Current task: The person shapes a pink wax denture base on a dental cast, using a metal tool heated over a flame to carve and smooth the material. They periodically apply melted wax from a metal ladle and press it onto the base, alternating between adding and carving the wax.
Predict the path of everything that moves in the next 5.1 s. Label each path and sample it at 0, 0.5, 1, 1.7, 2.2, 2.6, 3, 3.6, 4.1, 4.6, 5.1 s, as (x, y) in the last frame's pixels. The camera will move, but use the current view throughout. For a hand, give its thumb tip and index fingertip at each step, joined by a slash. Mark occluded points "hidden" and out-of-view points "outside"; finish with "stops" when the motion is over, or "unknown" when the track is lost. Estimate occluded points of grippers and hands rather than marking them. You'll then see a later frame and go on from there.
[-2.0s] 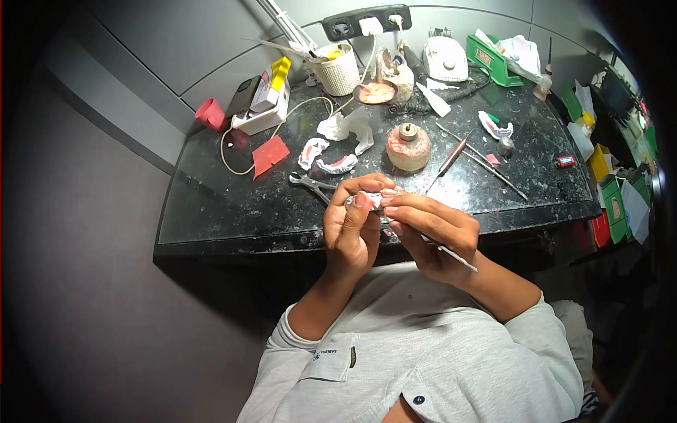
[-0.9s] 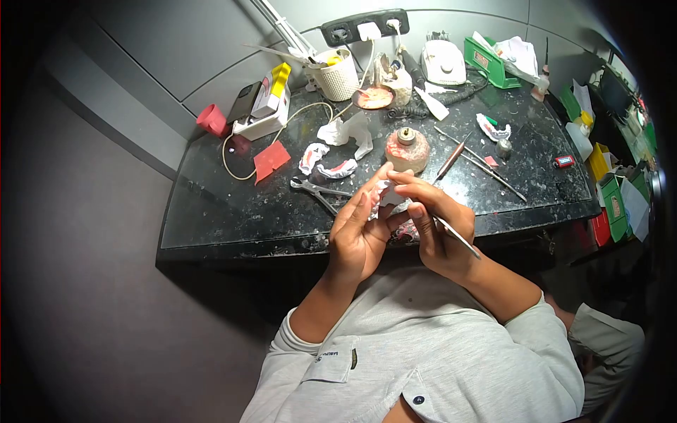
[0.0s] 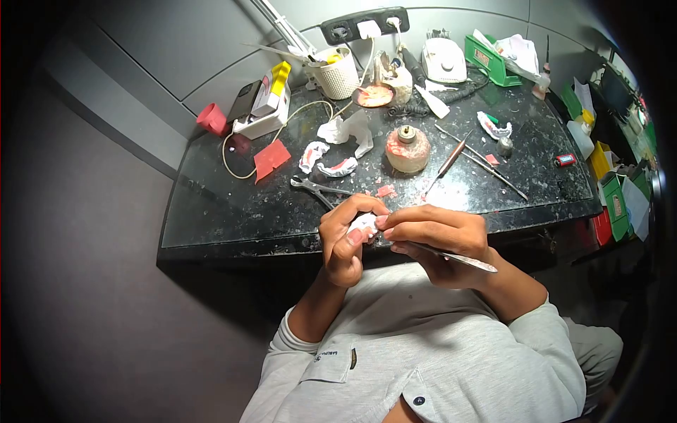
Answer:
white dental cast with pink wax: (363, 225) (359, 229) (359, 228) (357, 226) (363, 221) (359, 215) (358, 219) (361, 223) (361, 211) (364, 217) (363, 218)
flat steel wax carver: (444, 255) (440, 261) (439, 261) (436, 271) (433, 274) (453, 216) (457, 208) (447, 227) (441, 235) (435, 237) (435, 241)
left hand: (360, 232)/(380, 210) (366, 238)/(377, 211) (365, 238)/(377, 209) (361, 236)/(373, 206) (362, 226)/(372, 200) (329, 200)/(374, 201) (311, 193)/(380, 206) (297, 204)/(384, 212) (298, 198)/(375, 189) (359, 243)/(370, 195) (362, 253)/(368, 198)
right hand: (398, 243)/(392, 232) (395, 247)/(388, 238) (395, 247)/(389, 237) (394, 247)/(386, 233) (394, 242)/(389, 224) (417, 195)/(417, 185) (424, 185)/(420, 176) (412, 196)/(410, 184) (397, 226)/(396, 211) (393, 231)/(391, 223) (392, 234)/(389, 226)

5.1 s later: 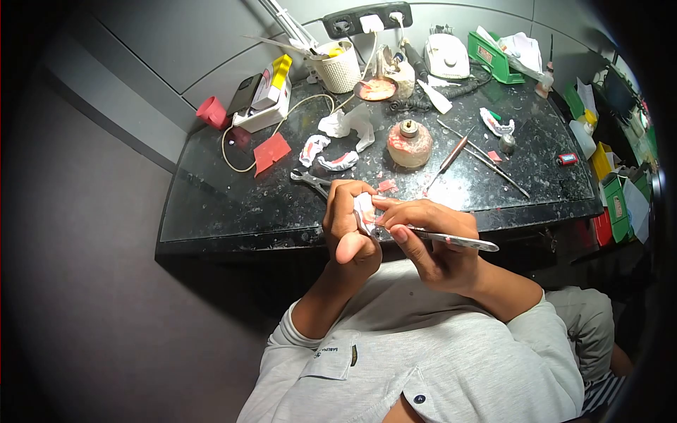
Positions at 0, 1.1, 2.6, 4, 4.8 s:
flat steel wax carver: (438, 237) (437, 236) (434, 226) (480, 177) (451, 234)
left hand: (364, 247)/(369, 192) (297, 205)/(387, 200) (324, 213)/(386, 196) (287, 185)/(376, 206) (364, 230)/(377, 192)
right hand: (394, 229)/(391, 220) (395, 227)/(391, 217) (394, 220)/(389, 211) (466, 186)/(455, 177) (405, 228)/(403, 208)

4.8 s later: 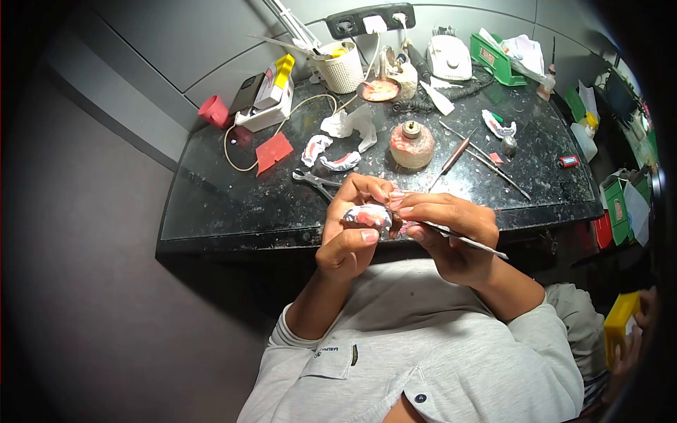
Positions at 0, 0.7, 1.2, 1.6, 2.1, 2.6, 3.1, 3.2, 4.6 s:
white dental cast with pink wax: (367, 218) (373, 226) (371, 226) (368, 220) (373, 229) (372, 231) (372, 231) (372, 230) (365, 235)
flat steel wax carver: (453, 235) (451, 243) (447, 240) (486, 196) (461, 255) (458, 256) (458, 255) (458, 256) (453, 266)
left hand: (366, 231)/(380, 193) (375, 232)/(381, 201) (384, 232)/(378, 204) (372, 225)/(373, 202) (386, 239)/(387, 208) (387, 239)/(388, 210) (387, 239)/(387, 211) (386, 239)/(385, 210) (370, 251)/(371, 214)
right hand: (408, 228)/(405, 209) (410, 238)/(404, 214) (411, 234)/(404, 211) (445, 194)/(440, 186) (411, 251)/(406, 232) (409, 249)/(403, 234) (408, 247)/(405, 235) (408, 247)/(405, 234) (401, 254)/(396, 243)

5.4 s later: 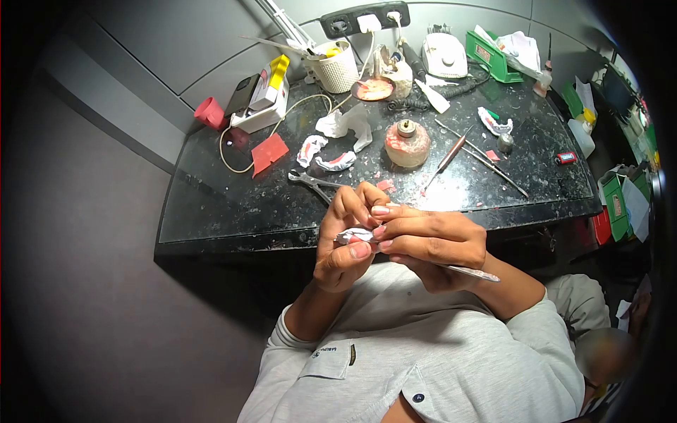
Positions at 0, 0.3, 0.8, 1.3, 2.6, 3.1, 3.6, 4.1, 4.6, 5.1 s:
white dental cast with pink wax: (357, 237) (358, 236) (364, 234) (362, 231) (355, 213) (319, 178) (298, 91) (328, 108) (353, 116) (352, 113)
flat steel wax carver: (446, 266) (445, 259) (490, 201) (451, 259) (498, 162) (497, 156) (496, 152) stops
wooden-handled wax knife: (451, 154) (451, 154) (451, 154) (451, 154) (451, 154) (451, 154) (451, 159) (474, 58) (463, 78) (460, 81)
left hand: (360, 249)/(365, 218) (360, 248)/(366, 218) (357, 248)/(368, 213) (370, 247)/(371, 208) (334, 212)/(358, 192) (287, 158)/(320, 150) (279, 84)/(292, 66) (335, 111)/(329, 87) (347, 106)/(362, 90) (352, 116)/(364, 98)
right hand: (391, 255)/(385, 240) (395, 247)/(390, 238) (460, 198)/(445, 187) (396, 253)/(393, 234) (480, 150)/(461, 147) (500, 144)/(514, 153) (449, 148)/(455, 144) (465, 61)/(474, 44) (461, 70)/(461, 68) (457, 76)/(456, 72)

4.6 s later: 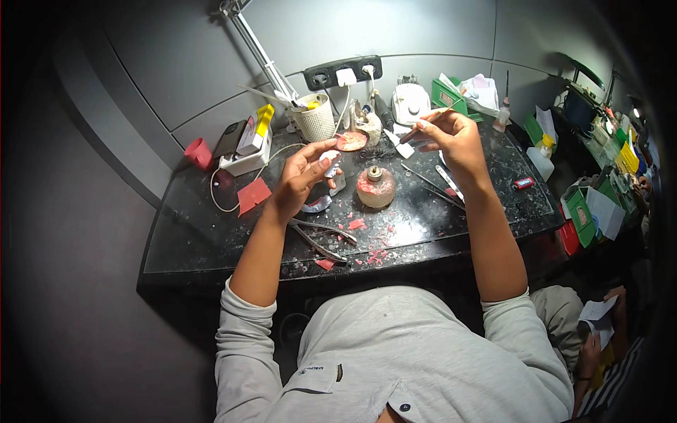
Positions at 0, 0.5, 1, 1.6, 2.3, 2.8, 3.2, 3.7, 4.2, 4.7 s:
white dental cast with pink wax: (330, 163) (329, 160) (320, 167) (328, 172) (330, 176) (336, 186) (343, 191) stops
wooden-handled wax knife: (420, 127) (417, 130) (417, 135) (413, 139) (412, 141) (393, 155) stops
left hand: (325, 155)/(338, 141) (329, 163)/(339, 148) (333, 181)/(322, 147) (343, 190)/(326, 159) (343, 196)/(330, 161) (349, 206)/(337, 169) (353, 210)/(343, 173) stops
right hand: (420, 119)/(420, 118) (416, 125)/(416, 122) (422, 126)/(420, 121) (419, 129)/(417, 131) (417, 131)/(418, 133) (404, 148)/(403, 145) (395, 152)/(395, 150) stops

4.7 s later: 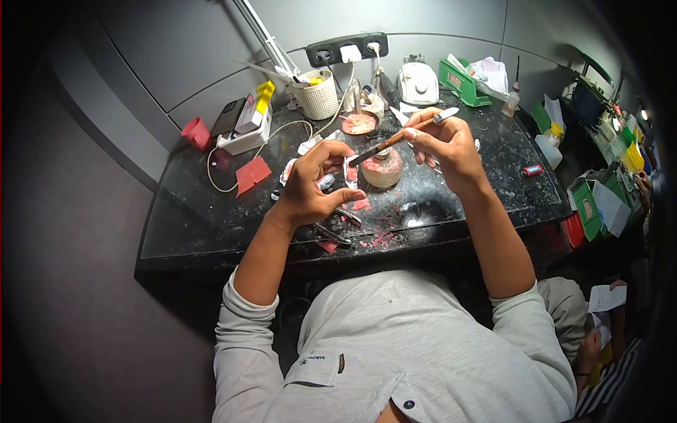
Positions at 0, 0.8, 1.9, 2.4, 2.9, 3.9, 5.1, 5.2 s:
left hand: (360, 195)/(352, 152) (361, 193)/(353, 154) (360, 187)/(353, 154) (357, 183)/(350, 159) (355, 178)/(349, 159) stops

